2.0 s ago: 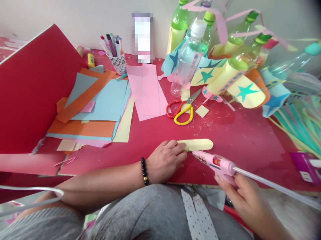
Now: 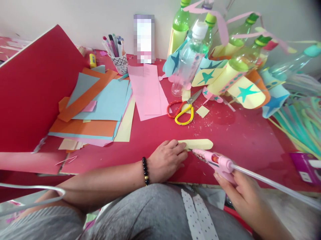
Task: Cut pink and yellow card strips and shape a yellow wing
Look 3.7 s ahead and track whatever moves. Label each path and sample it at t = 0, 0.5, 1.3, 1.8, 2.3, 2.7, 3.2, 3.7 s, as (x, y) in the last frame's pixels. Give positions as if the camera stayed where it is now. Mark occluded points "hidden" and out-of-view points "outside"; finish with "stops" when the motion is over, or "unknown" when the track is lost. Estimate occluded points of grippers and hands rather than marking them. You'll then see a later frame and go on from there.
pink hot glue gun: (217, 161) (224, 151) (235, 136) (213, 113) (208, 116) stops
rounded yellow card strip: (195, 144) (195, 145) (195, 145) (194, 145) (194, 145) (194, 145) (189, 146) (187, 147)

